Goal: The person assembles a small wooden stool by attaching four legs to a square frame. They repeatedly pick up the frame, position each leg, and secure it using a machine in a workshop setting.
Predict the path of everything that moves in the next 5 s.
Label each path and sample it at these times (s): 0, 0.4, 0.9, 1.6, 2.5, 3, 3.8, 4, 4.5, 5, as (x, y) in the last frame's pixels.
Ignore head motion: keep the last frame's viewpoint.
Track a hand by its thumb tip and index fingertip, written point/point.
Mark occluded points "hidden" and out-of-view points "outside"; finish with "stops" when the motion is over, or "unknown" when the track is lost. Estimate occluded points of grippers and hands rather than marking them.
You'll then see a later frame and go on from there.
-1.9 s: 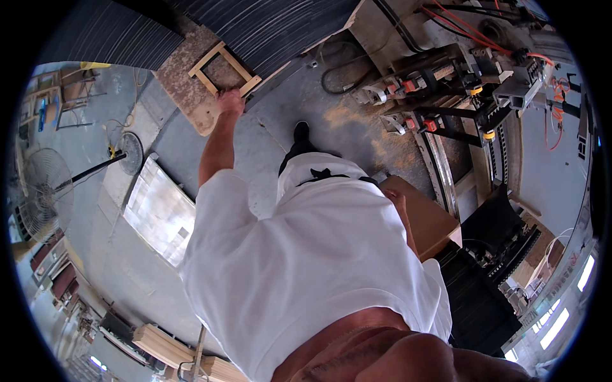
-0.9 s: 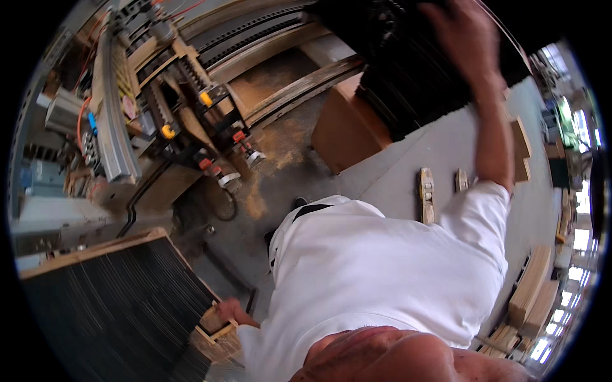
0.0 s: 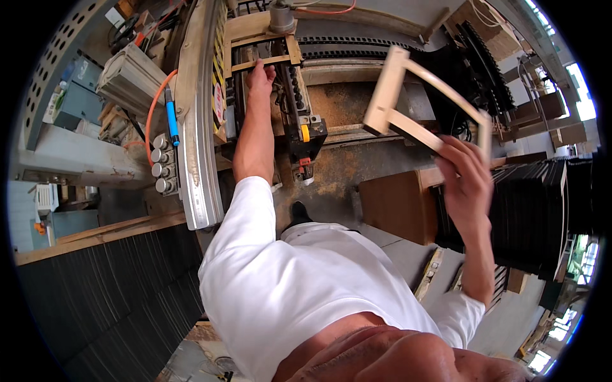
light wooden rectangular frame: (265, 53) (275, 131) (270, 216) (265, 275) (211, 333) (202, 319) (207, 319) stops
light wooden rectangular frame: (430, 107) (281, 67) (256, 52) (255, 51) hidden hidden (267, 65) (267, 65) (267, 65) (256, 54)
light wooden rectangular frame: hidden hidden hidden hidden hidden hidden hidden (563, 206) (565, 184) (389, 108)
left hand: (255, 61)/(261, 65) (277, 155)/(281, 154) (273, 243)/(276, 240) (275, 284)/(273, 282) (218, 333)/(218, 330) (208, 316)/(210, 316) (255, 268)/(255, 266) (263, 234)/(263, 230) (272, 129)/(275, 128) (254, 64)/(258, 66)
right hand: (442, 156)/(444, 147) (289, 86)/(285, 81) (258, 67)/(253, 65) (260, 64)/(254, 61) (275, 224)/(272, 222) (330, 228)/(329, 229) (496, 206)/(508, 198) (558, 212)/(563, 209) (551, 231)/(559, 220) (401, 144)/(401, 136)

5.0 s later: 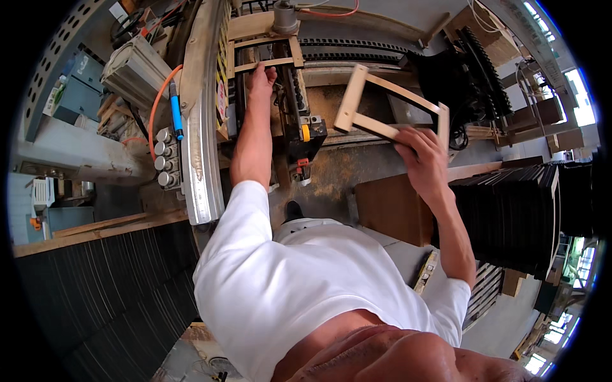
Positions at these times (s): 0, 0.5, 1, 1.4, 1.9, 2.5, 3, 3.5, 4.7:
light wooden rectangular frame: (265, 53) (275, 153) (259, 216) (258, 245) (255, 295) (207, 333) (196, 308) (201, 316) (201, 316)
light wooden rectangular frame: (394, 110) (266, 71) (266, 48) (267, 49) (261, 49) hidden hidden (241, 103) (271, 54)
left hand: (262, 63)/(266, 65) (274, 181)/(279, 179) (265, 239)/(267, 236) (263, 258)/(265, 258) (268, 305)/(266, 303) (214, 336)/(213, 333) (199, 313)/(199, 312) (235, 304)/(237, 302) (269, 68)/(276, 74)
right hand: (403, 147)/(404, 139) (276, 89)/(272, 84) (268, 64)/(262, 62) (267, 65)/(261, 62) (267, 61)/(264, 57) (262, 214)/(257, 209) (327, 239)/(326, 236) (335, 227)/(331, 212) (484, 231)/(487, 221)

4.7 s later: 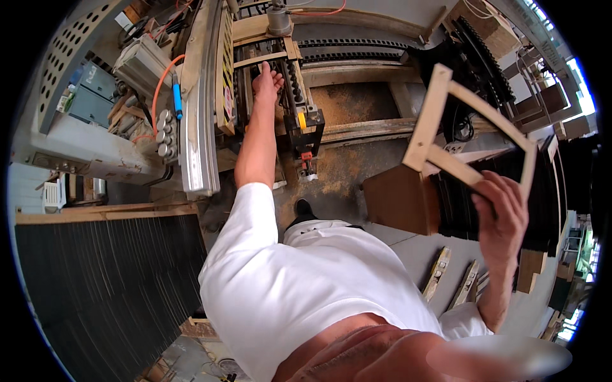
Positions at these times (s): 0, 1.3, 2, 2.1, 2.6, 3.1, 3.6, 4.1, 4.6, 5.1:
light wooden rectangular frame: (260, 50) (251, 185) (262, 256) (263, 266) (241, 331) (205, 320) (206, 314) stops
light wooden rectangular frame: (471, 138) (257, 50) (258, 48) (257, 48) hidden hidden hidden (261, 49) stops
light wooden rectangular frame: hidden hidden hidden hidden hidden hidden hidden hidden (556, 173) (474, 138)
left hand: (263, 65)/(271, 71) (257, 224)/(262, 221) (271, 274)/(273, 273) (273, 283)/(274, 282) (253, 336)/(251, 335) (209, 321)/(209, 319) (213, 322)/(213, 324) (256, 263)/(257, 261) (282, 180)/(284, 179) (264, 68)/(270, 73)
right hand: (484, 195)/(485, 181) (264, 64)/(256, 61) (264, 63)/(255, 60) (263, 64)/(256, 60) (252, 56)/(250, 48) (278, 215)/(271, 211) (293, 219)/(288, 212) (501, 143)/(510, 129) (558, 206)/(561, 197) (485, 199)/(488, 190)

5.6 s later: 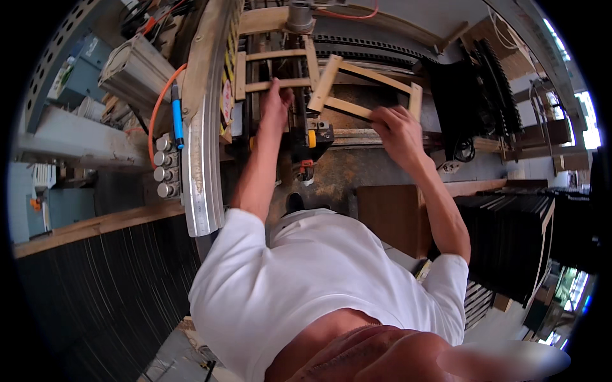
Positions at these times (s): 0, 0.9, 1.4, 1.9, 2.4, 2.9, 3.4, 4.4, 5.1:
light wooden rectangular frame: (276, 70) (266, 205) (253, 248) (251, 295) (214, 332) (192, 306) (184, 315) (195, 313) (195, 313)
light wooden rectangular frame: (367, 93) (278, 44) (277, 44) (269, 46) hidden hidden hidden (347, 174) (284, 63)
left hand: (272, 81)/(278, 84) (267, 226)/(271, 218) (255, 259)/(257, 255) (260, 301)/(261, 300) (220, 338)/(221, 334) (194, 308)/(195, 307) (213, 298)/(204, 298) (254, 260)/(247, 255) (279, 60)/(280, 66)
right hand: (376, 124)/(374, 118) (279, 63)/(274, 59) (279, 62)/(273, 59) (279, 58)/(275, 53) (264, 213)/(256, 209) (312, 226)/(310, 222) (310, 238)/(309, 236) (502, 260)/(515, 258) (518, 254)/(528, 245)

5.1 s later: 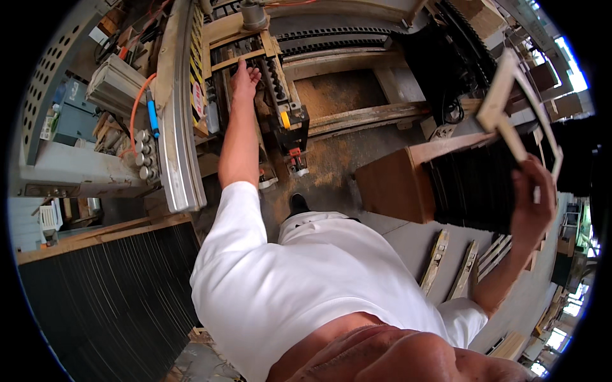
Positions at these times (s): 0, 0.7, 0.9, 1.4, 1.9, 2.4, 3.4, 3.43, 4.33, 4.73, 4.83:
light wooden rectangular frame: (239, 50) (254, 119) (260, 145) (257, 182) (254, 220) (245, 294) (198, 326) (197, 328) (200, 323) (207, 321) (207, 321)
light wooden rectangular frame: (521, 117) (247, 70) (241, 67) (237, 50) (238, 47) (242, 44) hidden hidden hidden hidden hidden
left hand: (248, 59)/(252, 65) (275, 159)/(277, 151) (274, 189)/(275, 181) (269, 213)/(268, 207) (267, 239)/(265, 235) (264, 303)/(261, 301) (209, 320)/(206, 321) (210, 319)/(206, 322) (228, 303)/(219, 305) (229, 303)/(217, 305) (225, 304)/(212, 307)
right hand: (522, 176)/(529, 161) (255, 86)/(250, 81) (248, 84)/(242, 80) (242, 65)/(236, 61) (242, 63)/(236, 60) (246, 57)/(243, 51) (309, 223)/(306, 217) (310, 222)/(308, 216) (332, 240)/(334, 240) (334, 240)/(333, 233) (339, 236)/(336, 225)

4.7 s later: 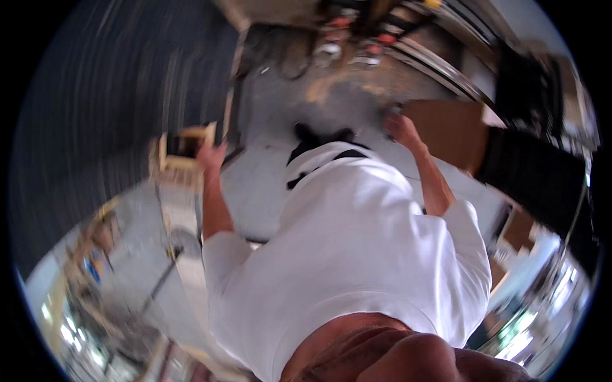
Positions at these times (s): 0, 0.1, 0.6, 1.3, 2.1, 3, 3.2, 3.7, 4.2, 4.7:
light wooden rectangular frame: hidden hidden outside outside outside (360, 27) (347, 36) (307, 84) (208, 172) (189, 144)
light wooden rectangular frame: hidden hidden (583, 186) (558, 68) outside outside outside outside hidden hidden
left hand: (226, 141)/(209, 140) (224, 139)/(205, 139) (347, 88)/(340, 76) outside (381, 29)/(381, 31) (343, 57)/(339, 60) (333, 67)/(329, 70) (298, 120)/(298, 119) (209, 191)/(210, 187) (187, 156)/(188, 157)
right hand: (389, 126)/(390, 118) (413, 116)/(415, 105) (578, 200)/(579, 202) (555, 100)/(559, 95) outside outside outside outside outside (365, 100)/(364, 95)

